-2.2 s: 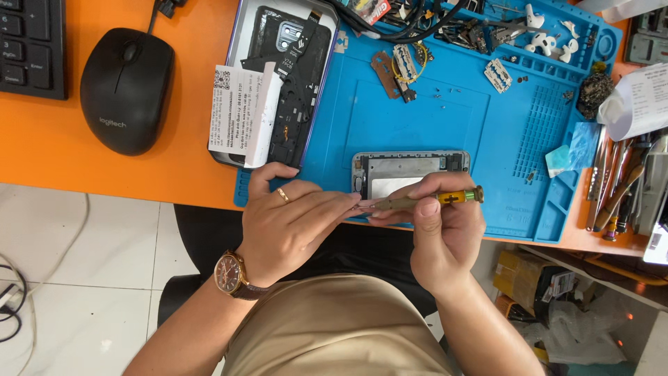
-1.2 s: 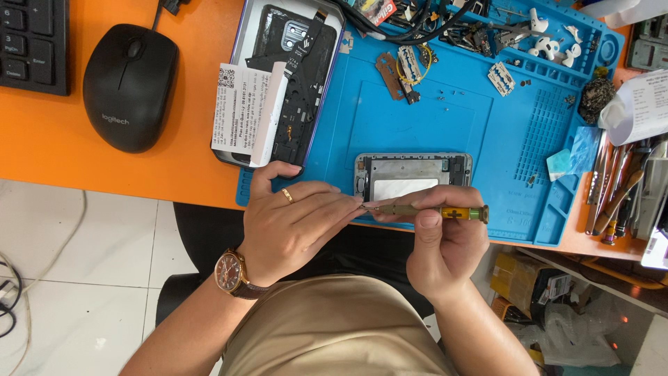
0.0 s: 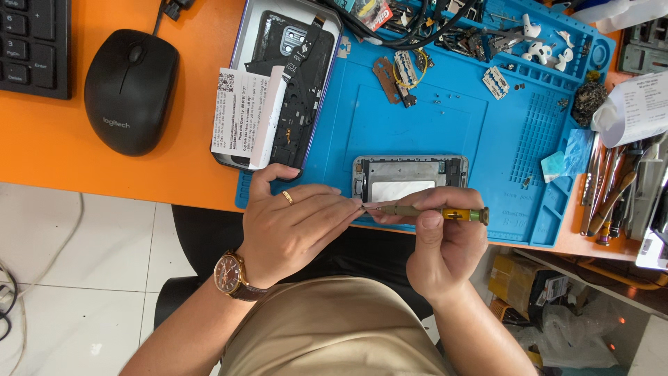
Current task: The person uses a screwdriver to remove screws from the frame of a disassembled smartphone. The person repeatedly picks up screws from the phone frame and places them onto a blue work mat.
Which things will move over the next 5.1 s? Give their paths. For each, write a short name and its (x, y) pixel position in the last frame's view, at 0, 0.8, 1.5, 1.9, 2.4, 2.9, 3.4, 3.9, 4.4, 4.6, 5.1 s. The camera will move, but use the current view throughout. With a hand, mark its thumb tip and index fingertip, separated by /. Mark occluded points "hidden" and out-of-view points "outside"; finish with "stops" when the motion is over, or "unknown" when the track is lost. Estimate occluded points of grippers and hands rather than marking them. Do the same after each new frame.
yellow-handled precision screwdriver: (433, 213) (447, 174) (419, 153) (423, 154) (407, 177) hidden hidden hidden (442, 183) (431, 201) (432, 202)
left hand: (353, 206)/(355, 205) (353, 202)/(355, 206) (350, 199)/(348, 200) (351, 200)/(349, 201) (357, 201)/(352, 202) (362, 208)/(350, 207) (358, 204)/(349, 204) (362, 206)/(349, 208) (363, 199)/(349, 204) (365, 203)/(343, 212) (363, 199)/(344, 213)
right hand: (432, 213)/(425, 202) (447, 174)/(440, 166) (413, 151)/(412, 147) (420, 150)/(416, 148) (384, 177)/(393, 167) (365, 170)/(409, 173) (398, 162)/(388, 159) (390, 179)/(400, 167) (439, 181)/(439, 174) (427, 200)/(420, 193) (431, 200)/(420, 195)

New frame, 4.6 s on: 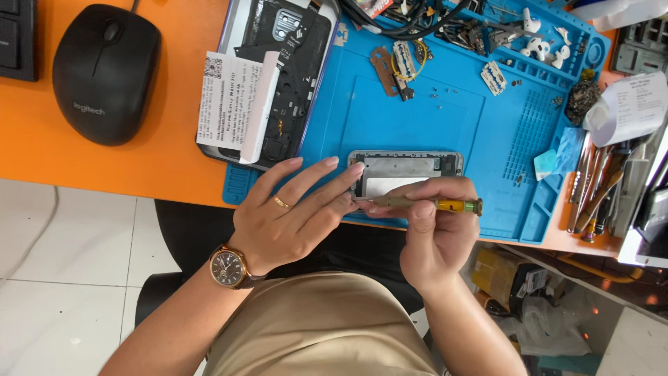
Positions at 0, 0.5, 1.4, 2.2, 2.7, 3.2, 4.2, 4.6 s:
yellow-handled precision screwdriver: (426, 204) (427, 204) (426, 204) (412, 207) (399, 224) hidden hidden (410, 218)
left hand: (357, 204)/(334, 213) (355, 200)/(335, 214) (348, 194)/(342, 189) (342, 194)/(341, 191) (347, 196)/(342, 187) (336, 214)/(325, 203) (347, 204)/(331, 205) (348, 201)/(347, 191)
right hand: (422, 203)/(414, 194) (425, 203)/(414, 197) (416, 203)/(415, 192) (397, 203)/(400, 195) (371, 220)/(367, 209) (409, 185)/(393, 210) (359, 205)/(405, 217) (395, 216)/(392, 205)

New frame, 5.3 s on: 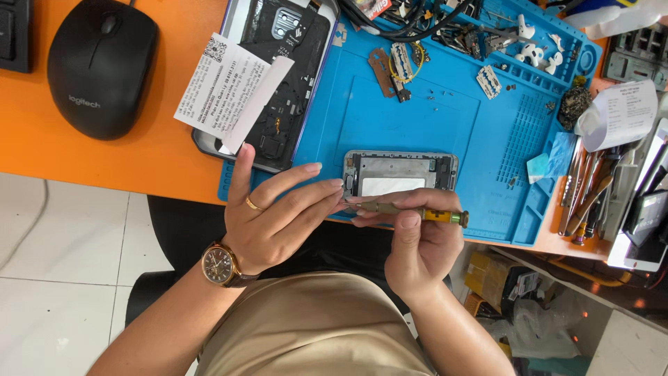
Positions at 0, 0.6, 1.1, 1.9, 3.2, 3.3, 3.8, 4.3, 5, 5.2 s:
yellow-handled precision screwdriver: (411, 212) (415, 211) (455, 179) hidden (439, 229) (428, 227) (411, 230) (436, 184) (417, 152) (385, 149)
left hand: (342, 198)/(342, 193) (341, 197)/(341, 190) (343, 198)/(341, 186) (356, 235)/(356, 223) (356, 222)/(353, 212) (351, 220)/(353, 210) (351, 220)/(349, 211) (362, 221)/(358, 186) (363, 219)/(371, 184) (338, 199)/(345, 171)
right hand: (411, 214)/(407, 203) (414, 210)/(408, 202) (439, 172)/(440, 167) (429, 154)/(410, 156) (438, 236)/(430, 218) (431, 232)/(417, 219) (397, 232)/(396, 223) (427, 182)/(431, 175) (389, 163)/(398, 151) (373, 169)/(379, 148)

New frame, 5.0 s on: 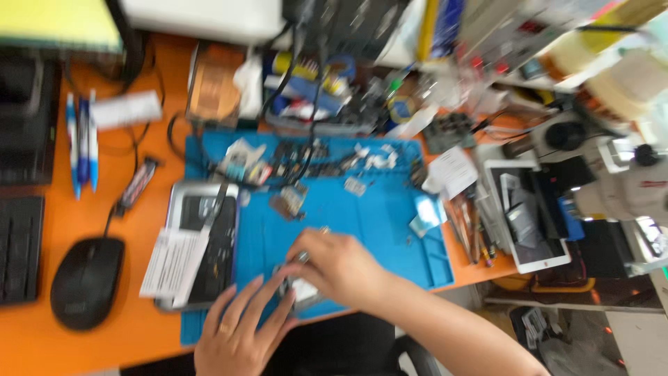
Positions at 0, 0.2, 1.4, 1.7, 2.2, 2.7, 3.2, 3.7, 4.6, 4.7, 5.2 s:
yellow-handled precision screwdriver: (300, 260) (277, 267) hidden hidden hidden (348, 244) (366, 225) (352, 216) (324, 303) stops
left hand: (298, 322)/(292, 293) (287, 317)/(283, 292) (292, 321)/(288, 300) (293, 325)/(289, 305) (289, 317)/(287, 298) (283, 320)/(291, 302) (286, 320)/(291, 295) (286, 319)/(290, 297) (286, 322)/(279, 312) (285, 323)/(280, 315) (279, 320)/(279, 317)
right hand: (283, 274)/(289, 264) (272, 282)/(275, 268) (308, 269)/(306, 275) (290, 279)/(319, 273) (297, 267)/(295, 263) (326, 249)/(325, 246) (354, 223)/(356, 225) (342, 215)/(345, 214) (319, 307)/(312, 303) stops

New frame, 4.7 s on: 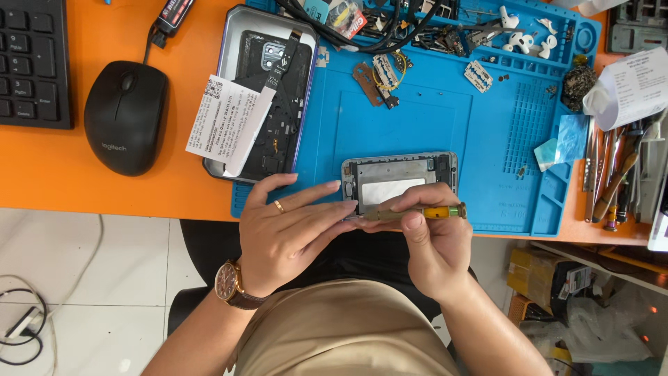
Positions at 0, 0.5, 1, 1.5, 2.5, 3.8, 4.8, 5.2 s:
yellow-handled precision screwdriver: (414, 213) (416, 215) (416, 228) (417, 231) (488, 199) hidden hidden (437, 219)
left hand: (353, 217)/(351, 208) (347, 212)/(350, 210) (347, 211)/(348, 210) (346, 212)/(349, 211) (346, 208)/(350, 209) (349, 223)/(352, 224) (362, 223)/(356, 222) (359, 224)/(358, 216)
right hand: (410, 220)/(394, 207) (413, 218)/(402, 207) (409, 232)/(402, 215) (411, 235)/(405, 220) (485, 195)/(475, 184) (411, 159)/(446, 159) (417, 165)/(457, 174) (431, 221)/(432, 208)

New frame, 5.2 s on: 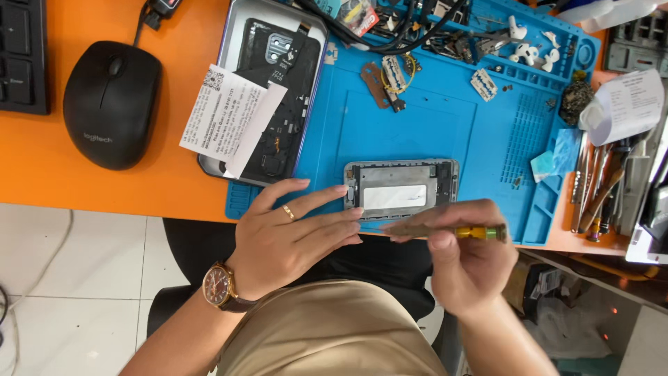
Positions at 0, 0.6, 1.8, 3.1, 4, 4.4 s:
yellow-handled precision screwdriver: (444, 232) (420, 239) (381, 228) hidden (431, 235) (421, 243)
left hand: (359, 231)/(359, 223) (355, 232)/(356, 231) (358, 238)/(346, 234) (356, 237)/(342, 231) (363, 233)/(350, 228) (358, 237)/(352, 227)
right hand: (439, 235)/(437, 219) (419, 240)/(410, 230) (401, 231)/(397, 238) (381, 233)/(412, 253) (425, 236)/(425, 230) (421, 250)/(414, 234)

